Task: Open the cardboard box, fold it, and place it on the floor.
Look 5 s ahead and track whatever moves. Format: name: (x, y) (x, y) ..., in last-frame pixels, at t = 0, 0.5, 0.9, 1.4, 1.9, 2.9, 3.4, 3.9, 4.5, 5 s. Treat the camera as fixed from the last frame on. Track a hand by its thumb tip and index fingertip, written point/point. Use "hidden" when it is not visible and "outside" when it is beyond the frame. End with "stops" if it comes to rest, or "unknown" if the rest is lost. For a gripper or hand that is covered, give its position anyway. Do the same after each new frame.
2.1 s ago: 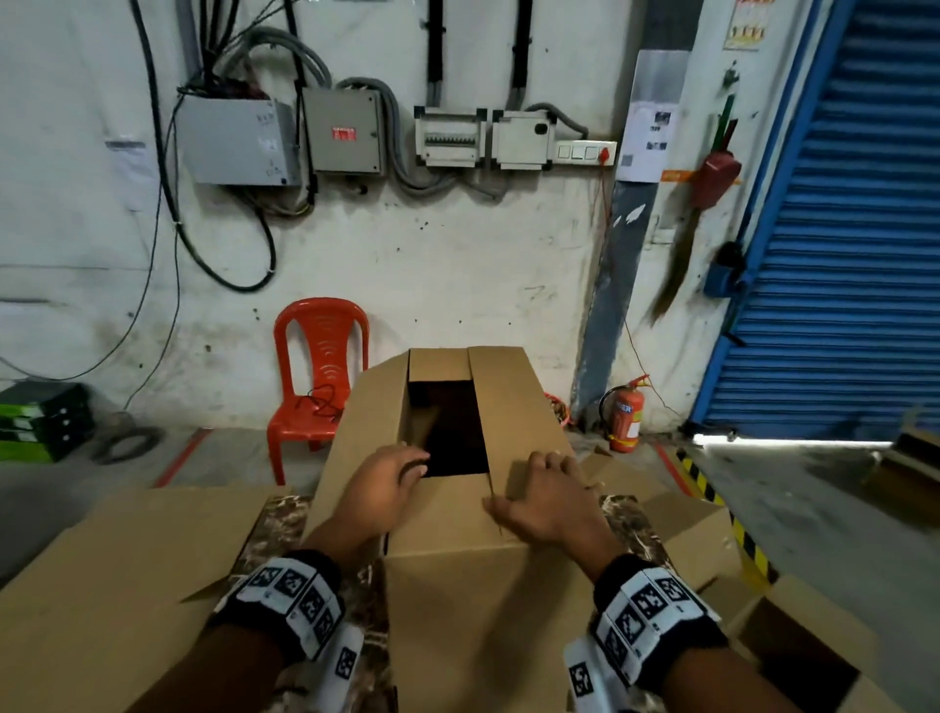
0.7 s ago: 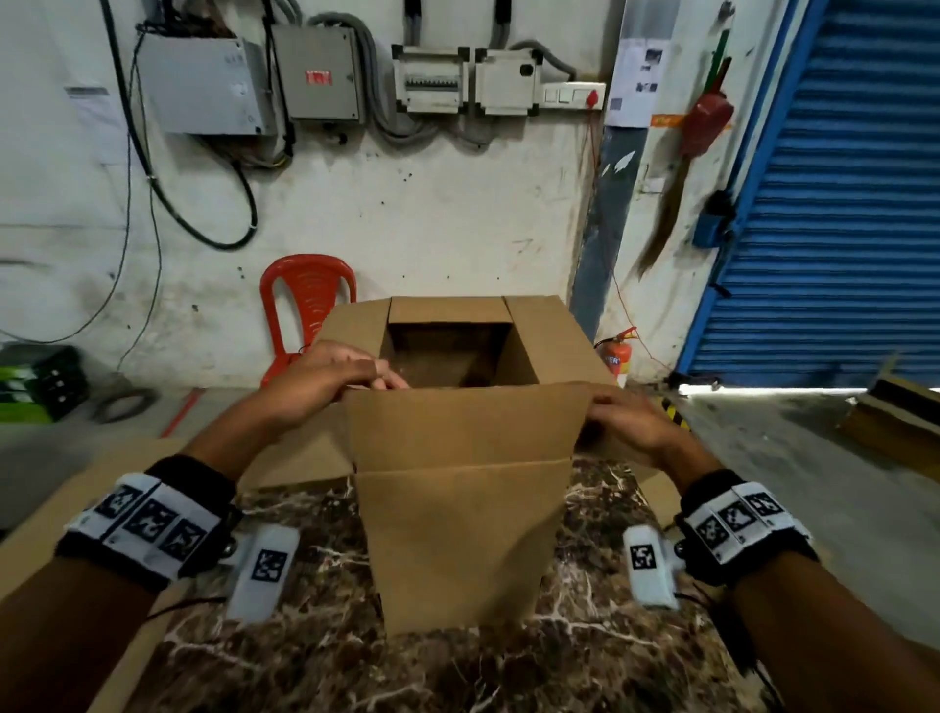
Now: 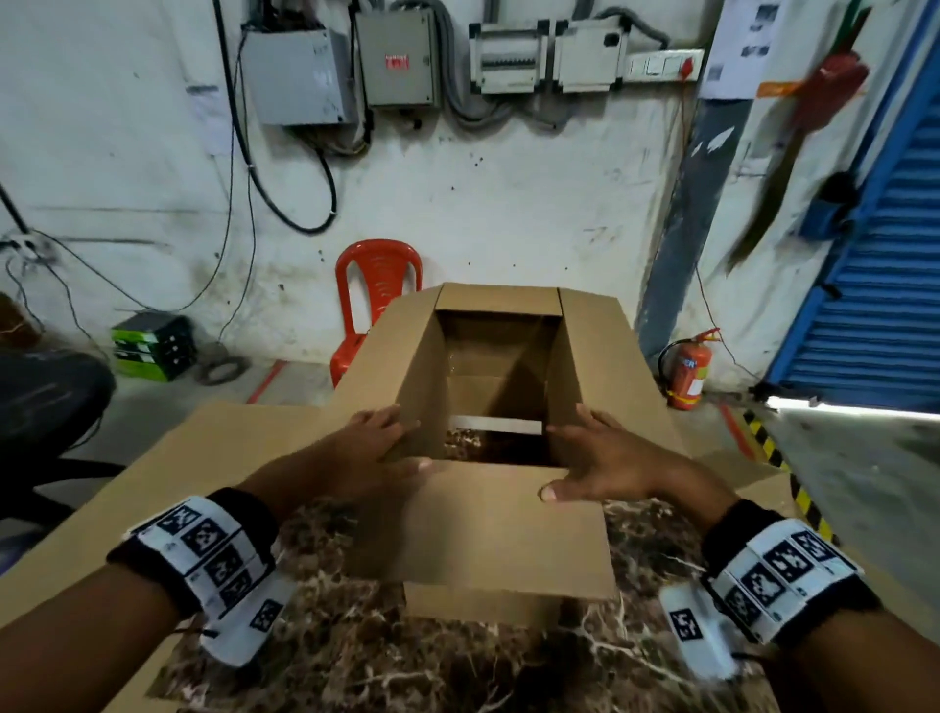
brown cardboard box: (488, 448) (483, 362) (483, 340) (478, 338) (490, 350) (493, 423) (484, 446) (360, 411) (280, 431) (289, 430)
left hand: (433, 467)/(417, 422) (443, 307)/(441, 272) (443, 340)/(461, 288) (454, 227)/(454, 235) (474, 290)/(455, 300) (514, 376)/(517, 403) (540, 401)/(550, 399) (301, 303)/(303, 294) (214, 439)/(226, 390) (241, 413)/(259, 403)
right hand: (539, 497)/(548, 424) (560, 304)/(565, 286) (535, 304)/(543, 271) (554, 326)/(560, 313) (564, 322)/(575, 303) (658, 419)/(665, 405) (610, 359)/(600, 331) (470, 423)/(483, 350) (384, 406)/(378, 382) (394, 445)/(385, 417)

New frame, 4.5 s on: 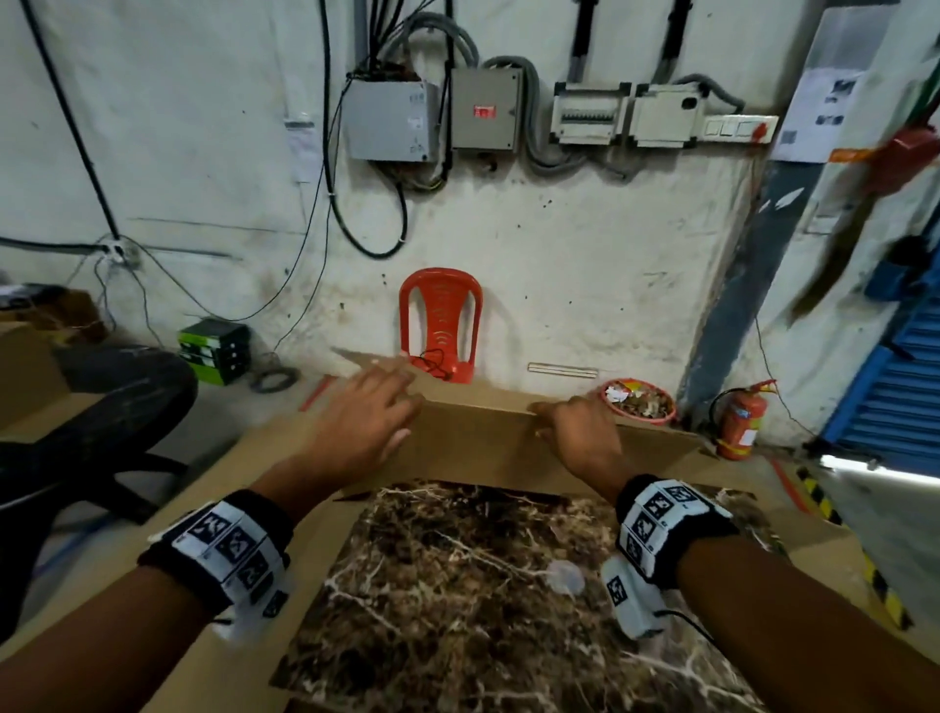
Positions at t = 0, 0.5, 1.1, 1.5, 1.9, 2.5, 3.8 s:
brown cardboard box: (477, 438) (477, 439) (455, 496) (335, 541) (207, 524) (140, 576) (399, 683)
left hand: (401, 441)/(415, 398) (412, 420)/(423, 412) (376, 540)/(382, 529) (219, 602)/(244, 589) (82, 568)/(117, 552) (17, 706)/(47, 676) outside/(783, 694)
right hand: (543, 425)/(533, 403) (555, 463)/(540, 436) (582, 613)/(569, 567) (473, 637)/(458, 590) (304, 595)/(306, 554) outside/(181, 676) outside

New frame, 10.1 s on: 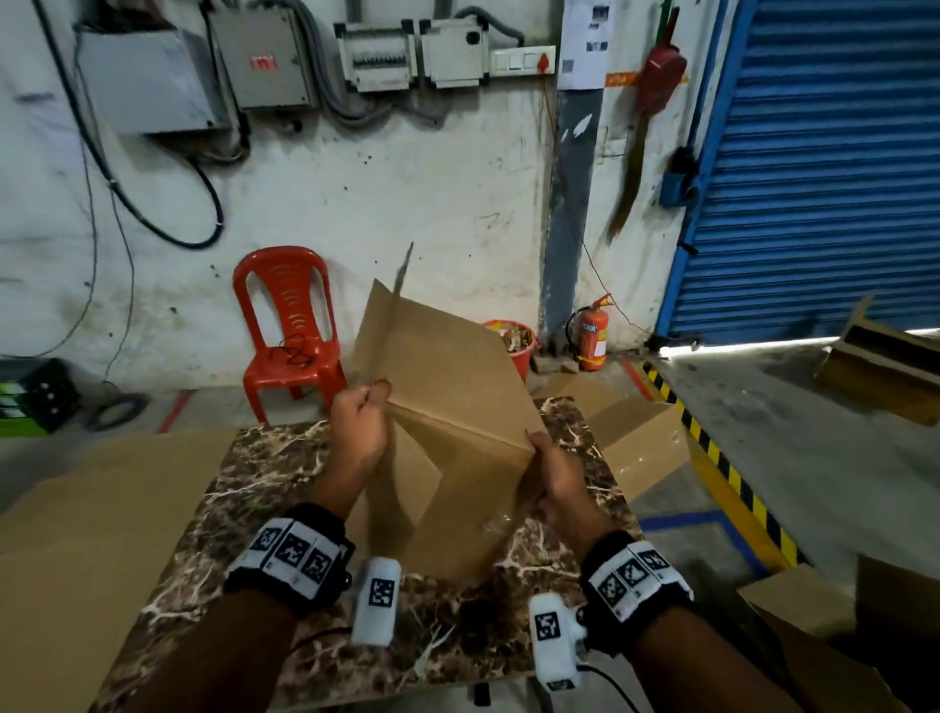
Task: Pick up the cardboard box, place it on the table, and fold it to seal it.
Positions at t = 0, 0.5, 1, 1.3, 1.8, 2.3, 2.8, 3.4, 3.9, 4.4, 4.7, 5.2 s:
brown cardboard box: (448, 426) (391, 448) (374, 475) (339, 490) (334, 488) (344, 488) (341, 487) (332, 495) (334, 491) (337, 487) (336, 487) (350, 488)
clear packing tape strip: (499, 523) (447, 455) (403, 398) (342, 432) (339, 434) (342, 442) (310, 489) (383, 433) (376, 453) (455, 440) (446, 432) (430, 427)
left hand: (383, 386)/(384, 410) (328, 474)/(350, 473) (279, 570)/(281, 588) (243, 546)/(258, 547) (260, 541)/(248, 533) (246, 562)/(247, 537) (230, 479)/(243, 481) (310, 485)/(313, 449) (345, 502)/(352, 479) (351, 499)/(352, 480) (350, 497)/(352, 480) (313, 460)/(305, 450)
right hand: (521, 432)/(520, 453) (449, 395)/(467, 403) (364, 488)/(389, 447) (327, 501)/(335, 478) (326, 487)/(348, 475) (326, 486)/(348, 472) (329, 480)/(334, 472) (370, 450)/(362, 459) (385, 481)/(386, 479) (448, 469)/(440, 476) (457, 450)/(455, 458) (412, 462)/(439, 446)

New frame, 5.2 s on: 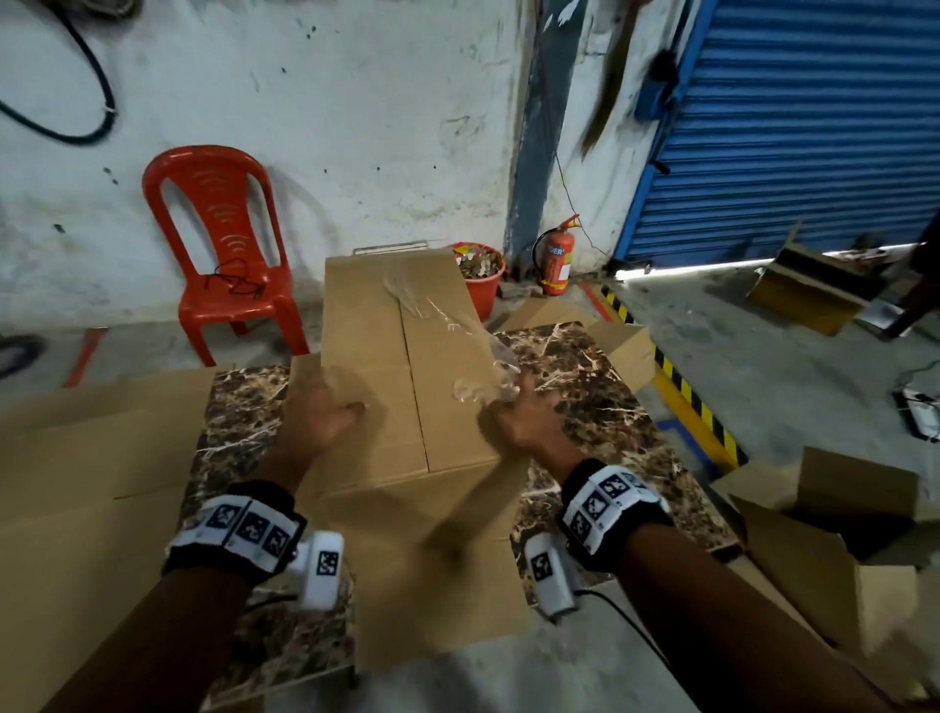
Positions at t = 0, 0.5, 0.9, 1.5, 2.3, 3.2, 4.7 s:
brown cardboard box: (419, 434) (466, 436) (511, 453) (451, 430) (458, 440) (508, 404) (508, 404)
clear packing tape strip: (485, 360) (516, 348) (552, 323) (436, 337) (387, 339) (390, 307) (349, 335)
left hand: (367, 405)/(349, 394) (447, 442)/(424, 438) (525, 496)/(490, 488) (332, 355)/(336, 363) (288, 362)/(297, 367) (348, 454)/(353, 453) (343, 370)/(347, 367)
right hand: (490, 400)/(509, 381) (545, 369)/(546, 363) (598, 343)/(595, 328) (438, 363)/(442, 326) (394, 373)/(395, 342) (394, 338)/(393, 319) (346, 340)/(349, 326)

